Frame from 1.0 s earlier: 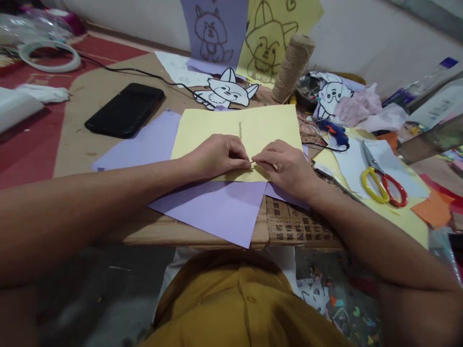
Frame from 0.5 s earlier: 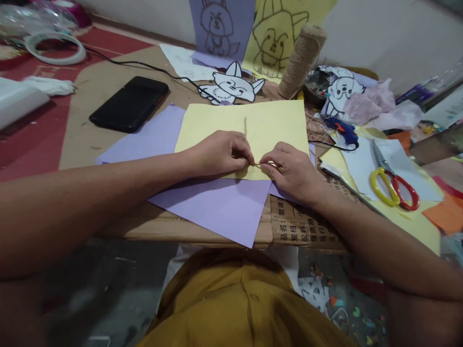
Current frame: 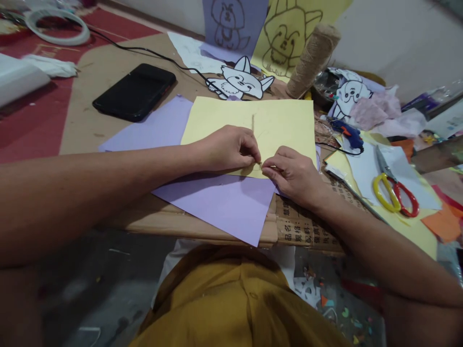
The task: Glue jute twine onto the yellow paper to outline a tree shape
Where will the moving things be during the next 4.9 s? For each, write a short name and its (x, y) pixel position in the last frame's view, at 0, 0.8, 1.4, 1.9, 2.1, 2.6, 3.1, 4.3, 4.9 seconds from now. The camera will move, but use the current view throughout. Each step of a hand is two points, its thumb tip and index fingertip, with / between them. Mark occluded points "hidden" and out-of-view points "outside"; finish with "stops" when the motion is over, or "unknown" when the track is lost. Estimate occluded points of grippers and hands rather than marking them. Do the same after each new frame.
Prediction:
jute twine strand: (260, 164) (259, 165) (260, 168) (261, 172) (260, 171) (256, 162) (254, 160) (263, 173) (256, 163)
left hand: (251, 160)/(259, 164) (251, 160)/(258, 163) (245, 161)/(260, 170) (243, 165)/(259, 173) (244, 165)/(259, 174) (239, 156)/(255, 161) (242, 147)/(254, 150) (249, 166)/(258, 174) (237, 157)/(256, 155)
right hand: (265, 168)/(262, 172) (262, 171)/(263, 176) (259, 178)/(260, 176) (264, 179)/(262, 177) (264, 183)/(259, 178) (263, 183)/(257, 179) (263, 181)/(258, 177) (275, 175)/(266, 174) (269, 176)/(263, 173)

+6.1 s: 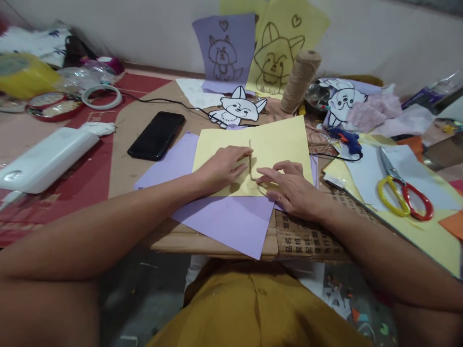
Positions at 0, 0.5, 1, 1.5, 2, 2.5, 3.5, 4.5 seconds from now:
jute twine strand: (253, 178) (257, 182) (270, 196) (273, 195) (274, 197) (293, 168) (263, 154) (241, 177)
left hand: (246, 165)/(253, 155) (246, 169)/(253, 160) (246, 168)/(252, 161) (247, 166)/(251, 159) (246, 164)/(252, 157) (300, 184)/(295, 163) (269, 166)/(265, 169) (233, 168)/(217, 171)
right hand: (267, 191)/(255, 173) (270, 196)/(264, 180) (340, 141)/(338, 142) (326, 149)/(324, 151) (324, 175)/(321, 180) (312, 151)/(302, 156) (319, 71)/(315, 54) (262, 189)/(255, 194)

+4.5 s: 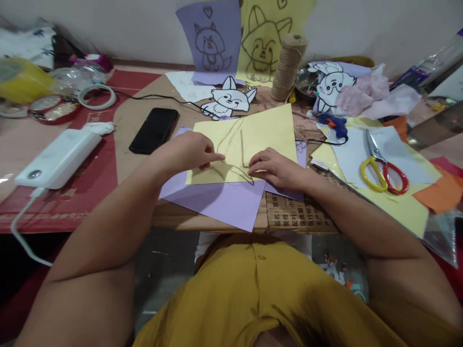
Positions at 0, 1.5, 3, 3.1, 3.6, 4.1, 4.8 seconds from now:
jute twine strand: (233, 166) (244, 168) stops
left hand: (225, 157)/(211, 161) (239, 174)/(239, 177) (234, 179)/(236, 182) stops
right hand: (252, 175)/(247, 180) (254, 174)/(245, 175) (250, 175)/(251, 175) (249, 174)/(251, 175) (252, 172)/(251, 168) (254, 170)/(249, 170) (249, 174)/(250, 178)

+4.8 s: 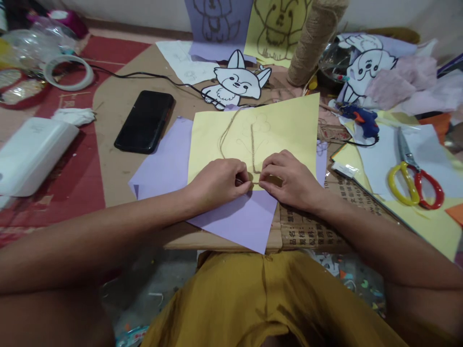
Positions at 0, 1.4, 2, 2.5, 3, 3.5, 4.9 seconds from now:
blue hot glue gun: (360, 118) (360, 118) (360, 118) (366, 115) (412, 81) (317, 100) (294, 164)
right hand: (261, 180)/(262, 184) (261, 180)/(264, 181) (270, 171)/(269, 169) (361, 116)/(370, 117) (389, 84)/(386, 83) (316, 144)/(319, 116) (302, 175)/(297, 161)

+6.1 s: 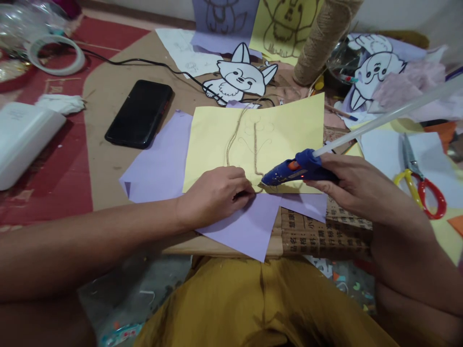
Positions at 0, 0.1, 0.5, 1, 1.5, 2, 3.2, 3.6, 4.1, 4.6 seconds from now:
right hand: (309, 179)/(302, 172) (306, 180)/(301, 174) (307, 179)/(303, 180) (304, 180)/(301, 182) (309, 180)/(307, 183) (310, 179)/(307, 182) (315, 182)/(316, 186) (315, 182)/(319, 187) (317, 182)/(317, 183) (318, 179)/(325, 183)

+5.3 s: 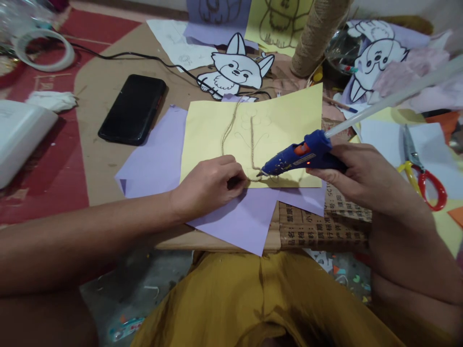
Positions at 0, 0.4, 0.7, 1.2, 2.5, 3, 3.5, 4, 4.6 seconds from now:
blue hot glue gun: (302, 154) (328, 119) (402, 72) (343, 116) stops
right hand: (309, 170)/(314, 168) (342, 135)/(334, 134) (381, 88)/(388, 97) (354, 116)/(364, 110) (257, 178)/(255, 177) (257, 181)/(252, 187) (257, 181)/(251, 186) (263, 183)/(259, 187) (265, 181)/(261, 184)

